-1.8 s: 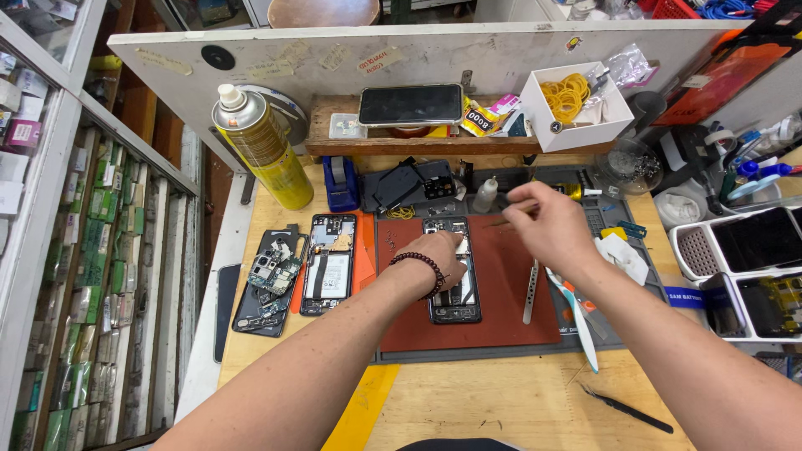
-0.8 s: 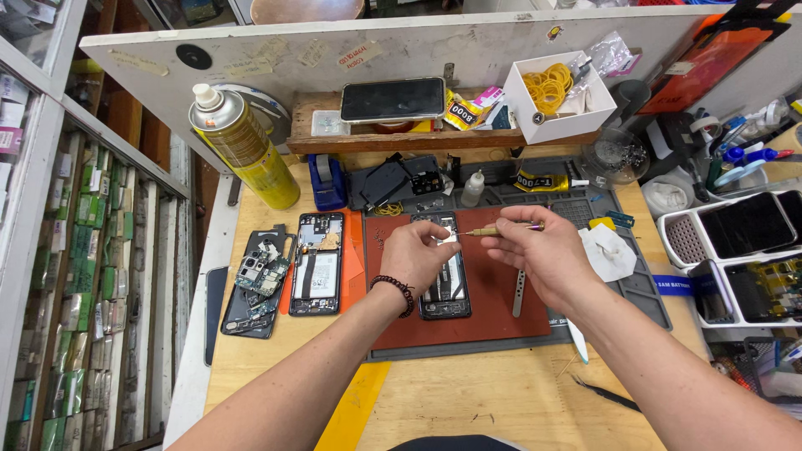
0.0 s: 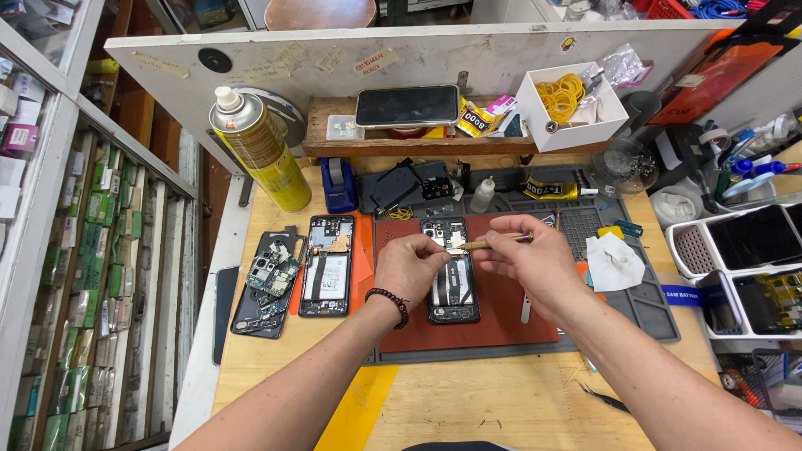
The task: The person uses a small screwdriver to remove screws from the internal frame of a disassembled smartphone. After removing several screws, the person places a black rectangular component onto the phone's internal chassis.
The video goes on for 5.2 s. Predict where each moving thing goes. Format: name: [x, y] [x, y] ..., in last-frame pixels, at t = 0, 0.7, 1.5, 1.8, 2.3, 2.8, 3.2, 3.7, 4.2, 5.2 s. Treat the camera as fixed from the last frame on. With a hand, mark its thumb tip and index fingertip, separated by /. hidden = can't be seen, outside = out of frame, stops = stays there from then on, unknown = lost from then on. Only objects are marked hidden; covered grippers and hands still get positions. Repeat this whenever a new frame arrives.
small gold precision screwdriver: [490, 243] [489, 248] [490, 248] [487, 245] [475, 222] [478, 223] [481, 222] [487, 230] [486, 230] hidden
left hand: [448, 257]/[442, 257] [449, 262]/[443, 264] [450, 263]/[444, 265] [452, 269]/[445, 271] [438, 268]/[434, 239] [425, 264]/[411, 243] [427, 260]/[419, 242] [427, 268]/[420, 256] [427, 270]/[420, 255] [429, 275]/[424, 260]
right hand: [492, 234]/[492, 226] [491, 239]/[491, 229] [491, 241]/[490, 228] [482, 245]/[477, 225] [476, 225]/[472, 204] [475, 225]/[472, 204] [480, 217]/[481, 203] [486, 222]/[490, 213] [484, 223]/[488, 214] [447, 227]/[454, 210]

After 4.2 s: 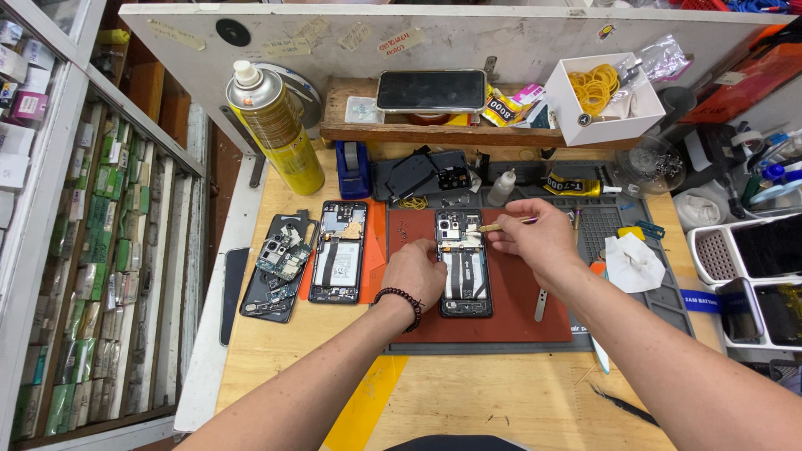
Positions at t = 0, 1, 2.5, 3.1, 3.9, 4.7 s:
small gold precision screwdriver: [503, 225] hidden hidden hidden [559, 215] [539, 233]
left hand: [440, 263]/[433, 248] [442, 269]/[437, 253] [437, 267]/[437, 257] [440, 270]/[433, 263] [439, 270]/[432, 263] [490, 255]/[473, 241]
right hand: [501, 219]/[505, 209] [464, 220]/[472, 204] [464, 211]/[474, 200] [470, 213]/[477, 198] [555, 210]/[559, 196] [545, 226]/[546, 213]

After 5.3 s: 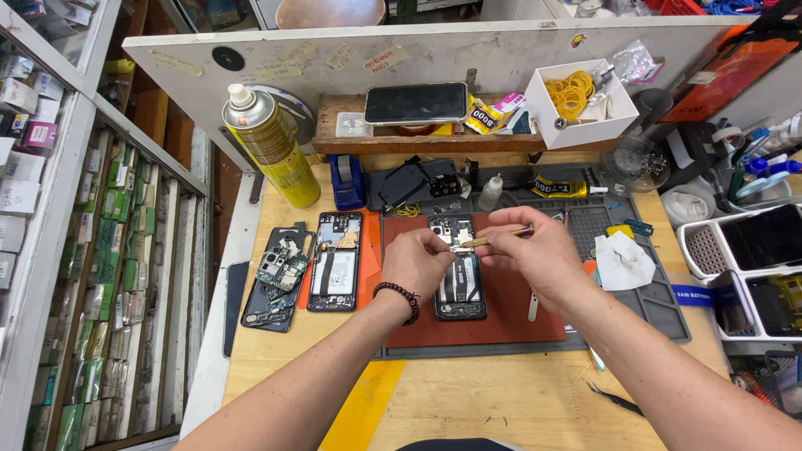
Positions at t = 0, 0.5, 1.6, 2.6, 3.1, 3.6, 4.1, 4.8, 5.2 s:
small gold precision screwdriver: [494, 239] [490, 238] [451, 227] [446, 227] [431, 233] hidden hidden hidden hidden
left hand: [452, 256]/[444, 257] [451, 259]/[445, 260] [437, 255]/[429, 243] [432, 260]/[433, 243] [427, 261]/[432, 241] [427, 259]/[436, 240] [424, 264]/[433, 254] stops
right hand: [494, 233]/[492, 219] [489, 232]/[487, 217] [452, 227]/[444, 211] [452, 226]/[441, 210] [435, 226]/[441, 222] [429, 225]/[429, 215] [434, 229]/[431, 213] [430, 227]/[425, 212] [421, 226]/[423, 213]

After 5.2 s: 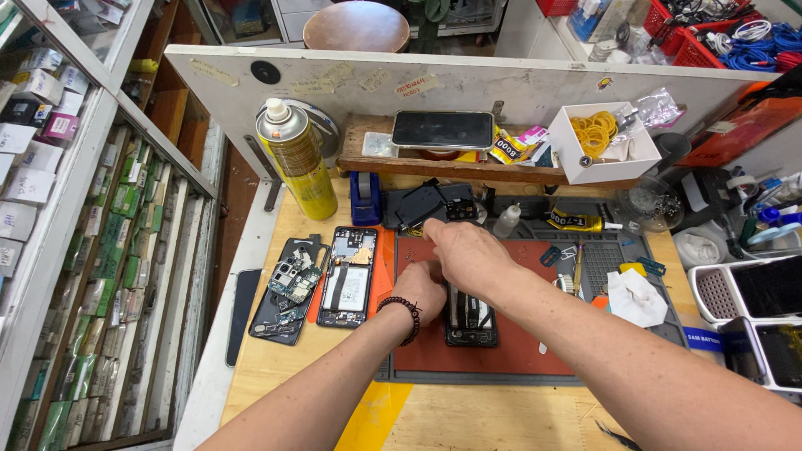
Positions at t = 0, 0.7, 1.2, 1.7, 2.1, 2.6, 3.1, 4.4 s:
small gold precision screwdriver: hidden hidden [555, 263] [546, 272] [556, 291] [565, 289] [555, 278] [522, 262]
left hand: [436, 287]/[445, 276] [436, 294]/[442, 264] [438, 294]/[440, 262] [495, 282]/[484, 266] [513, 286]/[509, 286] [507, 290]/[506, 289] [510, 284]/[502, 284] [473, 278]/[470, 277]
right hand: [437, 251]/[440, 239] [486, 259]/[486, 247] [554, 255]/[557, 249] [557, 264]/[557, 262] [566, 284]/[566, 281] [567, 279]/[568, 277] [563, 270]/[566, 262] [529, 256]/[527, 239]

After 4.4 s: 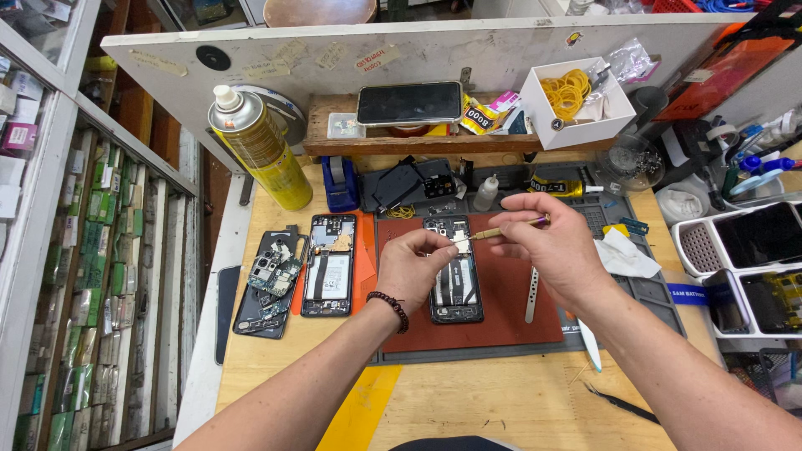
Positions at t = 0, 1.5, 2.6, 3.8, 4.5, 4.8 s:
small gold precision screwdriver: [501, 231] [497, 235] [473, 216] hidden hidden hidden
left hand: [455, 251]/[452, 251] [456, 258]/[452, 257] [422, 265]/[436, 249] [431, 267]/[437, 255] [430, 274]/[436, 250] [430, 274]/[436, 247]
right hand: [508, 224]/[506, 206] [494, 227]/[491, 215] [472, 216]/[465, 201] [458, 216]/[455, 208] [456, 214]/[458, 201] [457, 213]/[455, 200]

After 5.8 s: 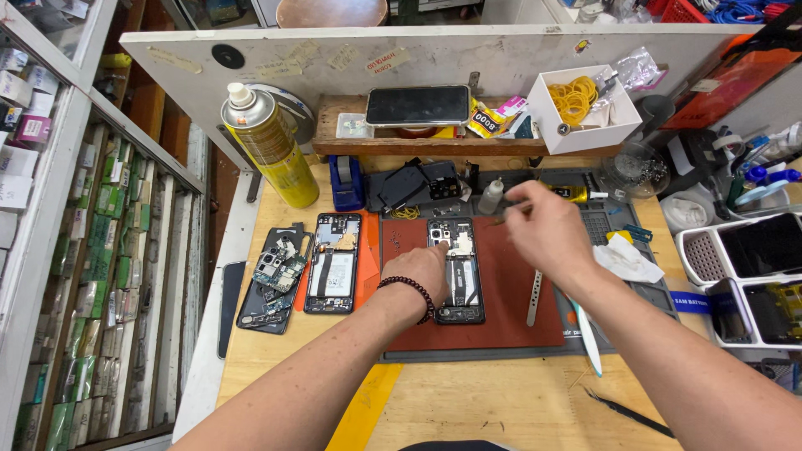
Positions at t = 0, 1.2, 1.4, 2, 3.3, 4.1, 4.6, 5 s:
small gold precision screwdriver: [514, 215] [514, 245] [508, 249] [502, 243] [501, 216] [481, 216] hidden hidden
left hand: [431, 276]/[444, 246] [474, 257]/[468, 253] [469, 258]/[465, 259] [462, 261]/[455, 264] [449, 256]/[462, 233] [453, 257]/[458, 245] stops
right hand: [512, 212]/[512, 199] [523, 233]/[516, 232] [516, 236]/[509, 234] [503, 236]/[500, 227] [501, 217]/[500, 200] [483, 211]/[489, 198] [477, 209]/[483, 196] [475, 210]/[482, 198]

